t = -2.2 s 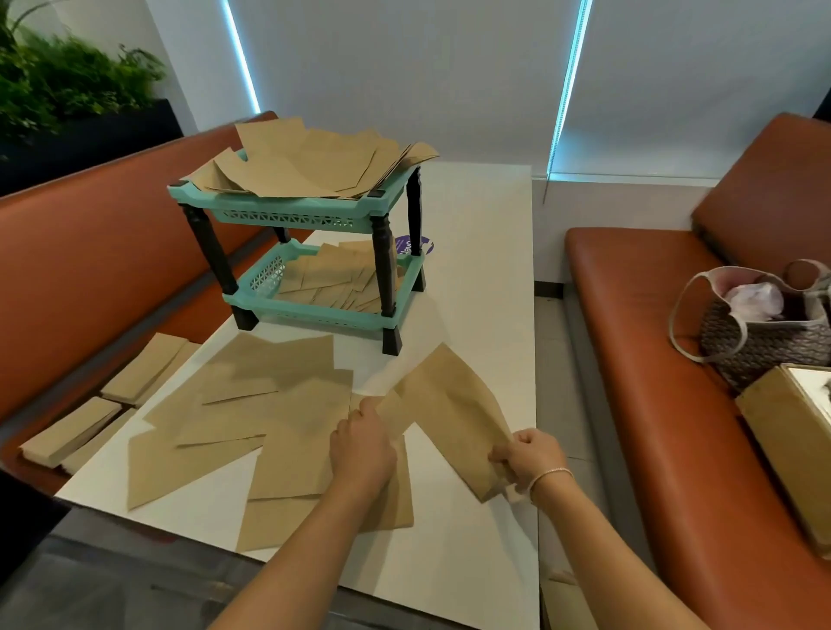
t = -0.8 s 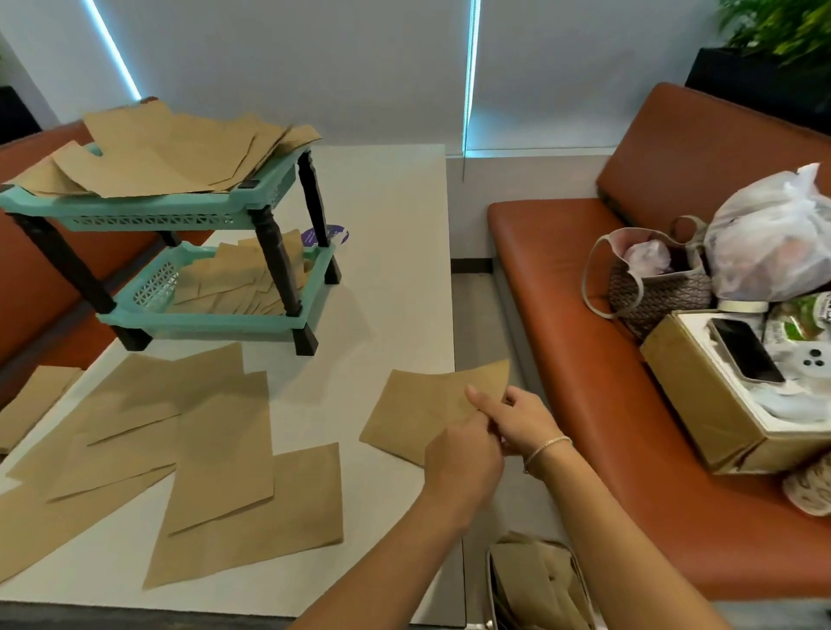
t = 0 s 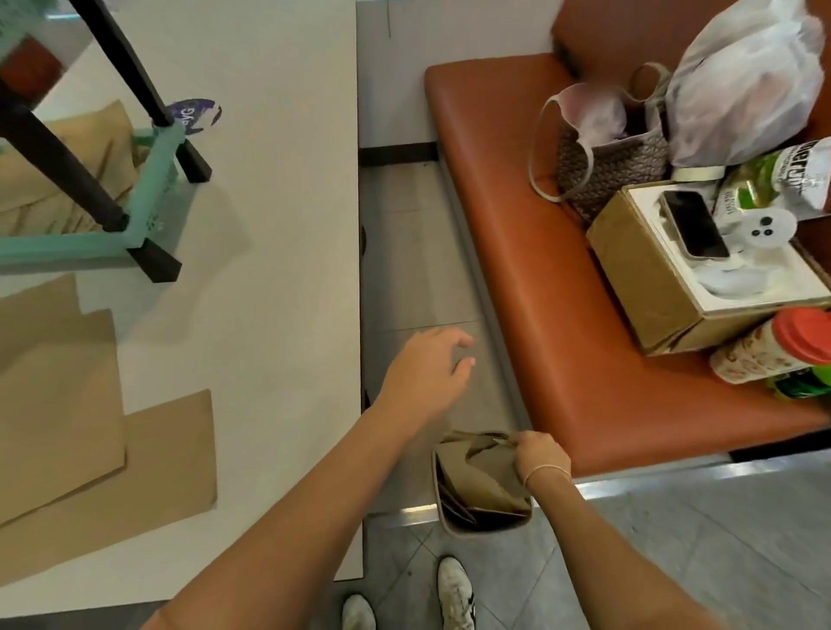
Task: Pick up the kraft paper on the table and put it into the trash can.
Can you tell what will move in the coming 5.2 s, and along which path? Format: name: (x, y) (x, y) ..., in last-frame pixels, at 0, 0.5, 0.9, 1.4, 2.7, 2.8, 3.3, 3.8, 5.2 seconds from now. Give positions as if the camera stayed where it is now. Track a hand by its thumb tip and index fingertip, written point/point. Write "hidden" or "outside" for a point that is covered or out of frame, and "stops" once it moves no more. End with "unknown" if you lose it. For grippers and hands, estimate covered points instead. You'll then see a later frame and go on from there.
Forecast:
kraft paper bag: (483, 470) (471, 488) hidden hidden hidden hidden hidden hidden hidden
kraft paper bag: (117, 496) (117, 496) (117, 496) (200, 458) (526, 463) (518, 471) (498, 472) (503, 479) hidden
kraft paper bag: (55, 416) (55, 416) (55, 416) (56, 404) (511, 343) (506, 365) (478, 362) (490, 424) (470, 513)
left hand: (469, 350)/(471, 332) (370, 336)/(372, 317) (183, 369)/(151, 343) (125, 440)/(102, 418) (488, 361)/(485, 314) (479, 361)/(478, 335) (429, 354)/(444, 347) (455, 400)/(465, 391) (333, 332)/(326, 309)
right hand: (529, 445)/(511, 439) (449, 370)/(434, 359) (262, 348)/(260, 330) (175, 458)/(224, 400) (563, 438)/(538, 425) (552, 449)/(530, 439) (522, 442)/(504, 428) (491, 408)/(472, 402) (380, 310)/(365, 308)

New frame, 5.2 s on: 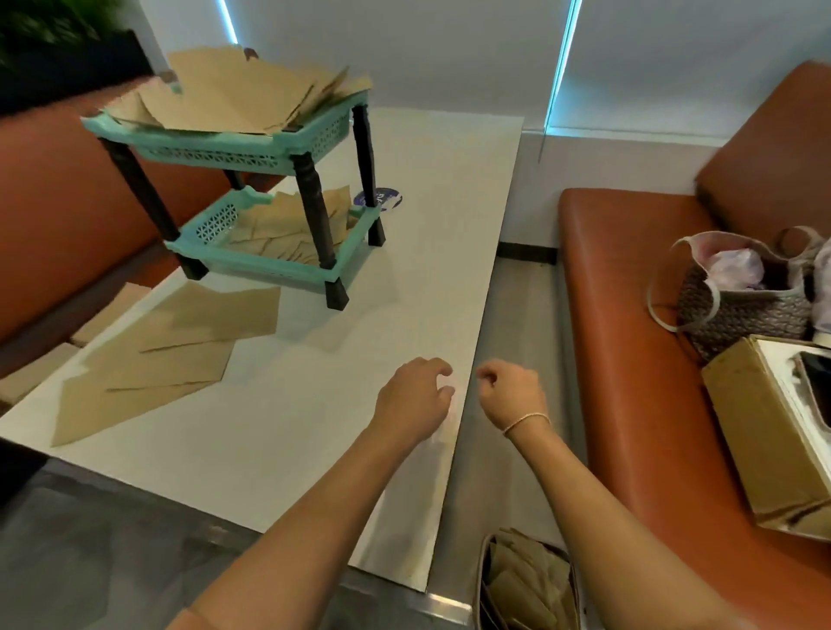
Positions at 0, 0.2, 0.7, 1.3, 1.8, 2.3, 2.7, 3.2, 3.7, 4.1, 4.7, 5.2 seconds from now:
kraft paper bag: (214, 318) (214, 318) (232, 321) (271, 344) (292, 374) (329, 383) (361, 405) (459, 407) (590, 545) (548, 576) (540, 577) hidden
kraft paper bag: (175, 365) (175, 365) (175, 365) (175, 365) (209, 376) (225, 376) (217, 375) (302, 342) (574, 429) (533, 472) (528, 509) (533, 565)
left hand: (451, 378)/(448, 360) (365, 358)/(365, 340) (257, 334)/(236, 316) (272, 339)/(286, 330) (201, 373)/(219, 320) (209, 385)/(227, 331) (205, 392)/(219, 346) (331, 327)/(323, 317) (554, 409)/(562, 409) (521, 452)/(527, 455) (519, 492)/(525, 488) (523, 477)/(517, 454)
right hand: (488, 374)/(474, 370) (419, 350)/(408, 347) (332, 350)/(328, 346) (283, 341)/(325, 331) (292, 370)/(345, 349) (336, 386)/(378, 367) (379, 411)/(420, 394) (509, 410)/(524, 408) (629, 532)/(606, 519) (582, 563)/(566, 554) (530, 506)/(515, 489) (566, 552)/(548, 530)

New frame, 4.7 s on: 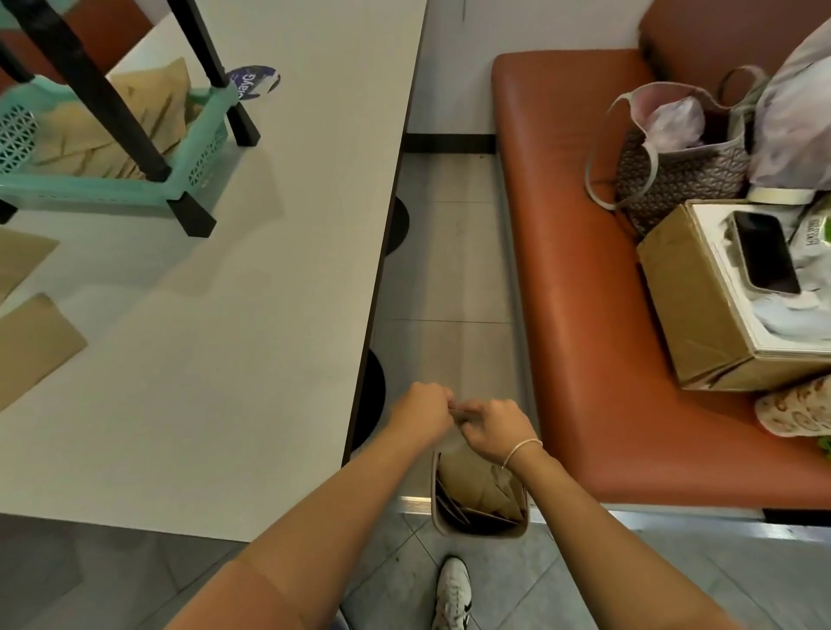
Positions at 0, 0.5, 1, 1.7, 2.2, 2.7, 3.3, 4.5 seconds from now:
kraft paper bag: (457, 429) (472, 476) (444, 506) hidden hidden hidden hidden hidden
kraft paper bag: (34, 344) (34, 344) (34, 344) (34, 344) (14, 401) (131, 371) (239, 357) (479, 466)
kraft paper bag: (19, 257) (19, 257) (19, 257) (6, 290) (28, 296) (36, 302) (96, 292) (471, 356)
left hand: (449, 412)/(456, 406) (449, 398)/(445, 373) (413, 337)/(416, 314) outside outside outside (46, 350)/(79, 334) (443, 357)/(448, 352)
right hand: (463, 422)/(449, 406) (505, 455)/(489, 436) (435, 350)/(427, 343) (37, 332)/(94, 288) (36, 361)/(78, 335) (149, 347)/(210, 321) (282, 352)/(314, 344) (506, 469)/(505, 451)

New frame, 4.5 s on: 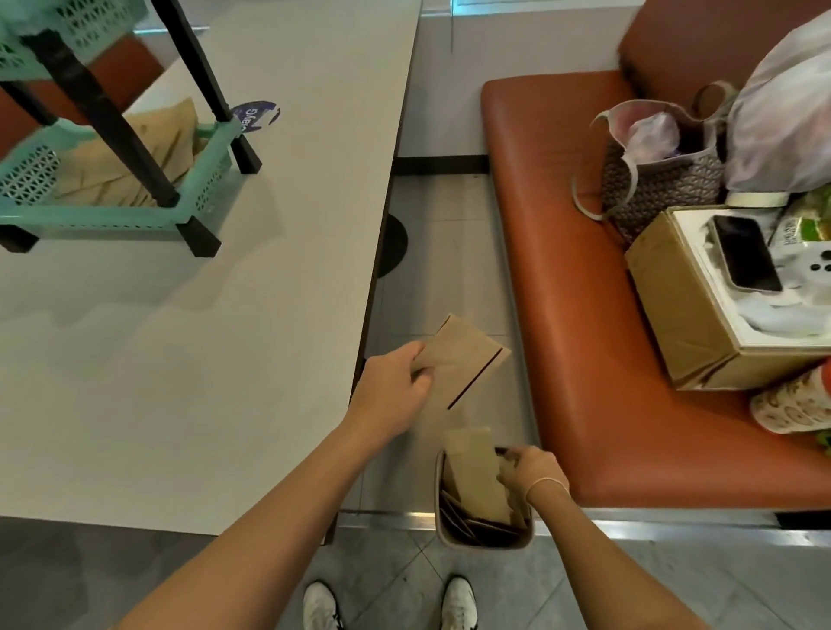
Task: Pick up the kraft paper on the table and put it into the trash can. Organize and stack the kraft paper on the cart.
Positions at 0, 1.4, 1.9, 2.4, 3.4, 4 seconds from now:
kraft paper bag: (461, 357) (475, 478) (479, 489) hidden hidden hidden
left hand: (433, 358)/(438, 354) (425, 372)/(425, 344) (422, 353)/(423, 332) (278, 203)/(284, 178) outside outside
right hand: (504, 471)/(503, 454) (513, 462)/(498, 452) (504, 417)/(495, 410) (343, 218)/(339, 217) outside outside

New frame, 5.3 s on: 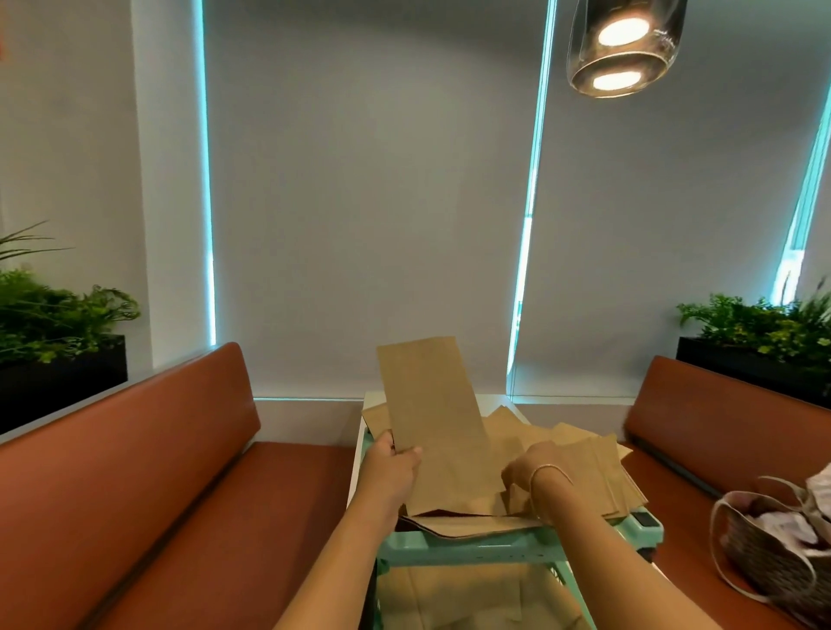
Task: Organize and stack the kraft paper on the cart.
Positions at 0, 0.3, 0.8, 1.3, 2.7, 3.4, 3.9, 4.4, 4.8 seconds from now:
kraft paper bag: (435, 413) (435, 422) (397, 427) (381, 418) hidden hidden hidden hidden hidden
kraft paper bag: (509, 457) (503, 422) (467, 397) (430, 420) (428, 423) (416, 424) (371, 398) hidden hidden
kraft paper bag: hidden hidden hidden hidden (582, 487) (495, 347) (427, 423) (421, 421) (423, 429)
left hand: (418, 448)/(421, 430) (416, 447)/(419, 431) (413, 448)/(416, 437) (409, 440)/(413, 429) (408, 438)/(412, 428) (401, 439)/(406, 425) (399, 432)/(411, 427) (389, 423)/(407, 424) (399, 432)/(403, 422)
right hand: (500, 480)/(516, 473) (520, 424)/(514, 421) (485, 437)/(499, 418) (461, 443)/(521, 411) (552, 493)/(560, 452) (546, 369)/(541, 366) (470, 447)/(466, 438) (464, 448)/(462, 417) (478, 419)/(480, 402)

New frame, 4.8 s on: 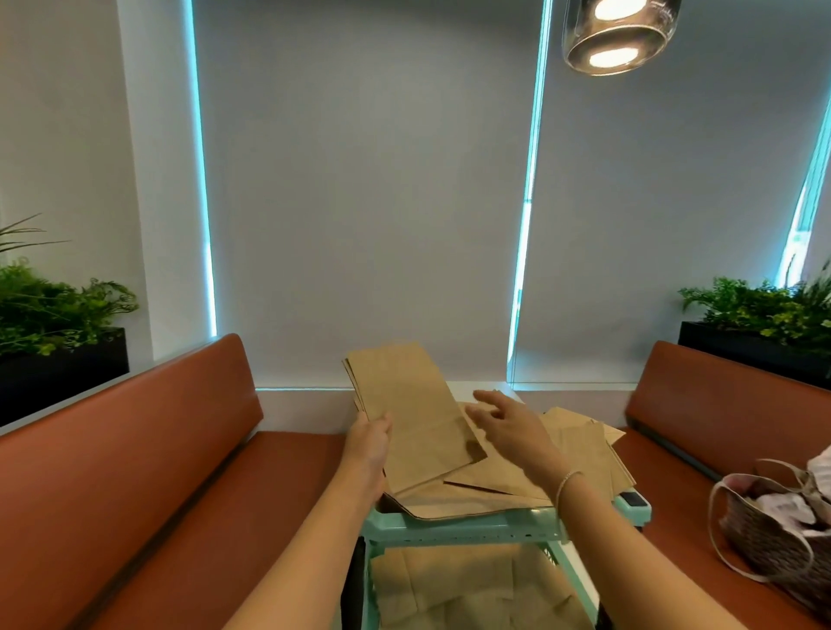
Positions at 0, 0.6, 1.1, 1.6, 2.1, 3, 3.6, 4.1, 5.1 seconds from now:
kraft paper bag: (413, 413) (410, 416) (410, 415) (386, 413) hidden hidden hidden hidden hidden
kraft paper bag: (587, 457) (549, 471) (509, 392) (448, 406) (413, 414) (430, 351) (394, 386) (386, 400) (393, 379)
kraft paper bag: hidden hidden hidden hidden hidden hidden hidden (518, 451) (447, 436)
left hand: (389, 417)/(394, 406) (386, 417)/(394, 409) (386, 416)/(394, 408) (392, 414)/(391, 399) (390, 398)/(394, 393) (383, 285)/(368, 277) (398, 418)/(397, 406) (389, 423)/(384, 411) (410, 411)/(410, 399)
right hand: (466, 402)/(470, 386) (511, 489)/(512, 429) (531, 366)/(523, 365) (470, 394)/(478, 379) (430, 402)/(447, 387) (450, 380)/(461, 372) (457, 388)/(473, 387) (488, 466)/(491, 404) (421, 353)/(423, 359)

